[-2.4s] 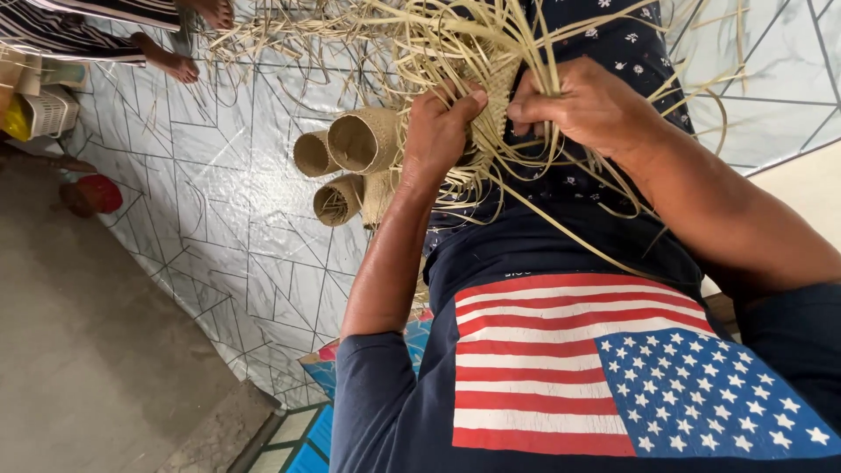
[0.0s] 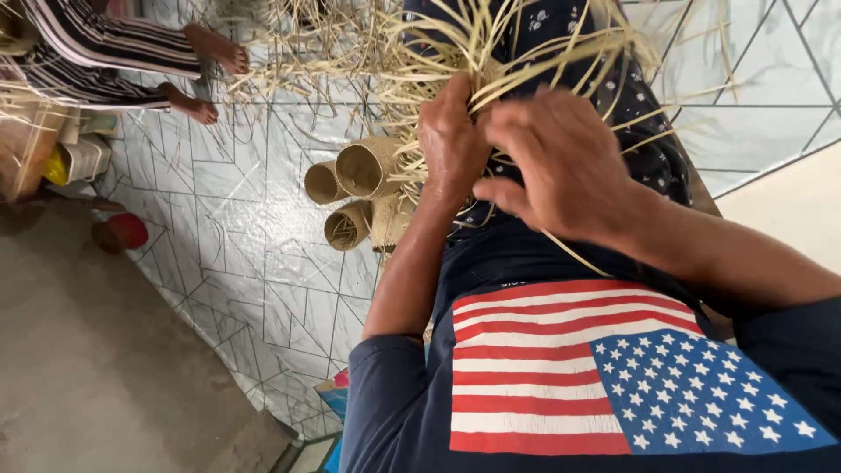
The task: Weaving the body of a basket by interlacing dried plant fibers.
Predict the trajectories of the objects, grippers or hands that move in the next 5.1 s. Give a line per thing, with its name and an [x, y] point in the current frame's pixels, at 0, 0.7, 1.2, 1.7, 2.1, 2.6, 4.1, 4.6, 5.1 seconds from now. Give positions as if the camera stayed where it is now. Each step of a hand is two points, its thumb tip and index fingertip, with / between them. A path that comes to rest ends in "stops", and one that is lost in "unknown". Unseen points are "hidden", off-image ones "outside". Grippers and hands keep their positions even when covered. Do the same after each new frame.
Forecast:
partly woven straw basket with loose strands: [453, 85] [443, 118] [444, 121] [449, 119] [430, 121] [376, 129] [466, 81] [476, 83] [470, 93]
right hand: [481, 182]/[504, 133] [515, 179]/[525, 180] [512, 185]/[510, 171] [510, 233]/[485, 209] [475, 237]/[440, 208] [433, 291]/[384, 266] [675, 107]/[640, 51] [506, 145]/[536, 139] [507, 159]/[536, 158]

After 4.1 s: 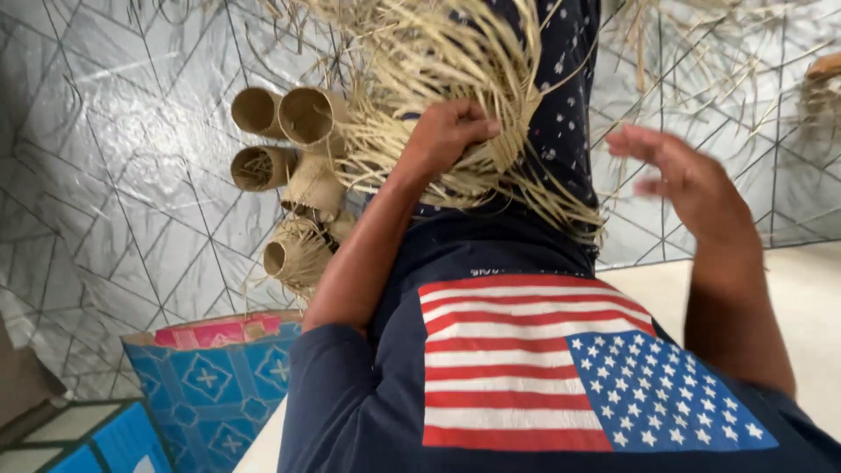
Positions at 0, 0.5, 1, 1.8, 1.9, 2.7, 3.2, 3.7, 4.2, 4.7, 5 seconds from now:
partly woven straw basket with loose strands: [480, 92] [489, 98] [478, 104] [477, 87] [476, 81] [482, 72] [484, 65] [473, 63] [473, 98] [482, 96] [478, 105]
left hand: [496, 122]/[488, 131] [515, 97]/[483, 102] unknown
right hand: [632, 184]/[617, 132] [494, 163]/[516, 169] [488, 177]/[511, 186] [540, 101]/[533, 97] [528, 106]/[517, 101] [517, 99]/[517, 99] [520, 93]/[525, 98] [370, 283]/[376, 283] [493, 151]/[517, 136] [503, 165]/[506, 161] [516, 159]/[521, 158]

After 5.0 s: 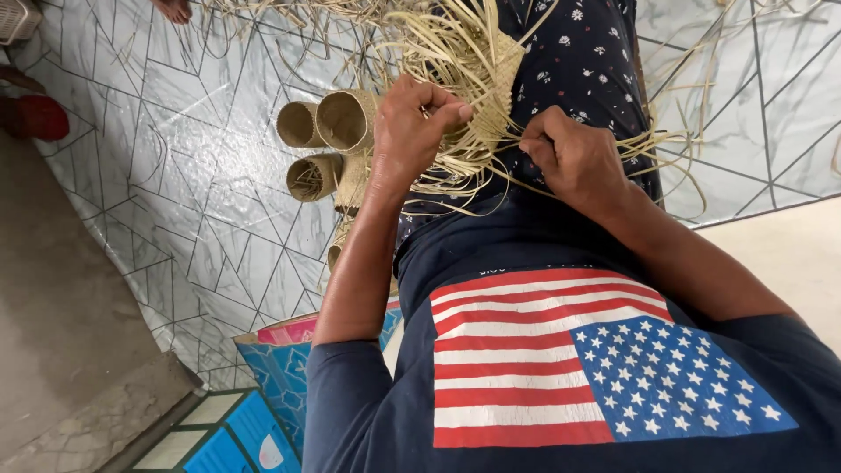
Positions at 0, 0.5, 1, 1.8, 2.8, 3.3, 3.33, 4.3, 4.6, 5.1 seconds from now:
partly woven straw basket with loose strands: [481, 92] [481, 95] [485, 96] [469, 112] [460, 108] [457, 107] [457, 107] [459, 108] stops
left hand: [467, 106]/[451, 119] [464, 127]/[454, 125] [472, 126]/[469, 127] [468, 113]/[463, 120] [454, 104]/[448, 113] [435, 94]/[426, 104] [444, 100]/[432, 110] [440, 114]/[440, 119] [445, 103]/[441, 110] [454, 104]/[443, 100]
right hand: [527, 143]/[533, 141] [512, 149]/[524, 148] [542, 149]/[548, 131] [454, 79]/[456, 76] [477, 79]/[470, 76] [479, 86]/[472, 76] [478, 85]/[472, 75] [476, 90]/[465, 94] [472, 88]/[463, 90] [455, 91]/[461, 103]

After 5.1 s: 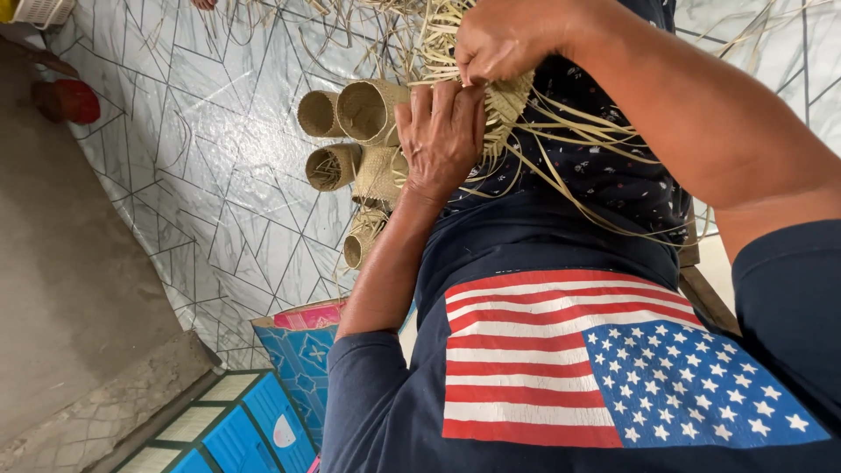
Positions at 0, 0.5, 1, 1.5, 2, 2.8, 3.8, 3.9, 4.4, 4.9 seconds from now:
partly woven straw basket with loose strands: [493, 95] [492, 92] [491, 102] [501, 73] [500, 76] [516, 68] [499, 85] [497, 85] [492, 93] [489, 105]
left hand: [482, 89]/[470, 85] [476, 95]/[467, 98] [475, 105]/[470, 101] [477, 102]/[485, 95] [485, 96]/[481, 103] [493, 101]/[494, 104] [478, 110]/[476, 106] stops
right hand: [482, 76]/[488, 89] [455, 86]/[457, 82] [465, 76]/[468, 72] [523, 113]/[523, 122] [685, 179]/[688, 165] [518, 142]/[538, 109] [532, 186]/[544, 187] [530, 184]/[543, 180] [500, 96]/[498, 95] [446, 88]/[451, 81]

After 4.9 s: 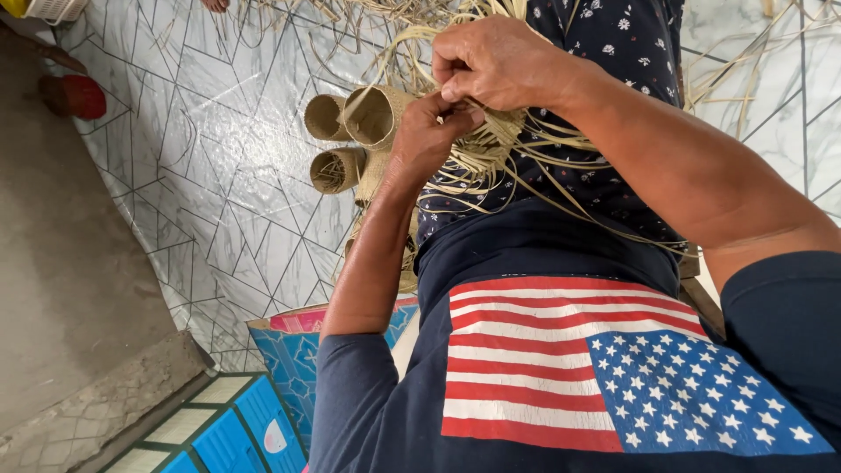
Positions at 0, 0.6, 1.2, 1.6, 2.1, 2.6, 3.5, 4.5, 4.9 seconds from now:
partly woven straw basket with loose strands: [493, 112] [503, 80] [504, 82] [507, 75] [506, 94] [503, 102] [507, 81] [509, 93] [504, 89]
left hand: [476, 119]/[475, 115] [483, 105]/[481, 113] [485, 102]/[482, 115] [490, 99]/[485, 112] [492, 106]/[485, 119] [495, 100]/[496, 103] [502, 97]/[498, 107] [509, 103]/[498, 110] [488, 89]/[497, 99]
right hand: [451, 94]/[456, 88] [496, 138]/[505, 137] [520, 119]/[532, 125] [517, 114]/[520, 121] [504, 52]/[509, 56] [503, 81]/[511, 77] [535, 109]/[543, 103] [521, 74]/[533, 73] [519, 116]/[529, 118]

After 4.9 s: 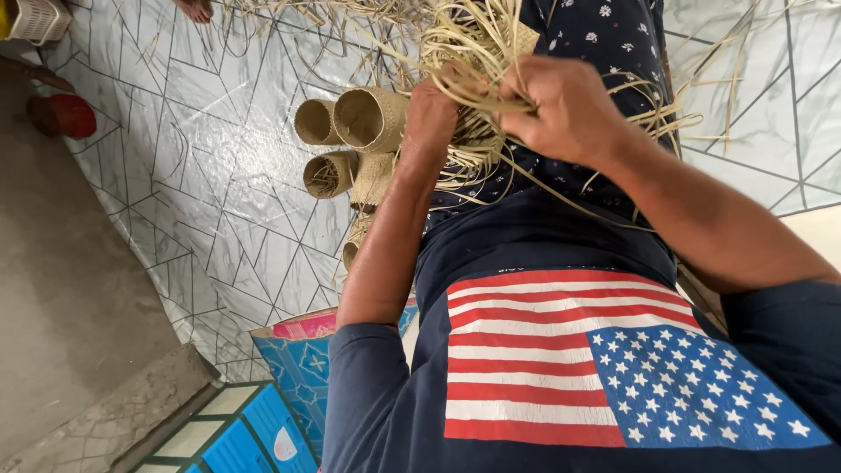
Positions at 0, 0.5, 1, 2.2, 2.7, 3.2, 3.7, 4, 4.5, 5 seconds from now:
left hand: [471, 82]/[481, 93] [488, 97]/[491, 99] [487, 91]/[493, 99] [499, 94]/[488, 98] [488, 85]/[492, 96] [493, 84]/[492, 97] [503, 76]/[494, 87] [502, 93]/[493, 96] stops
right hand: [503, 109]/[512, 110] [525, 99]/[528, 104] [536, 104]/[531, 99] [504, 77]/[511, 74] [512, 143]/[517, 137] [521, 100]/[523, 102] [516, 62]/[511, 74] [498, 22]/[497, 26] [506, 74]/[510, 72] [518, 136]/[525, 117]

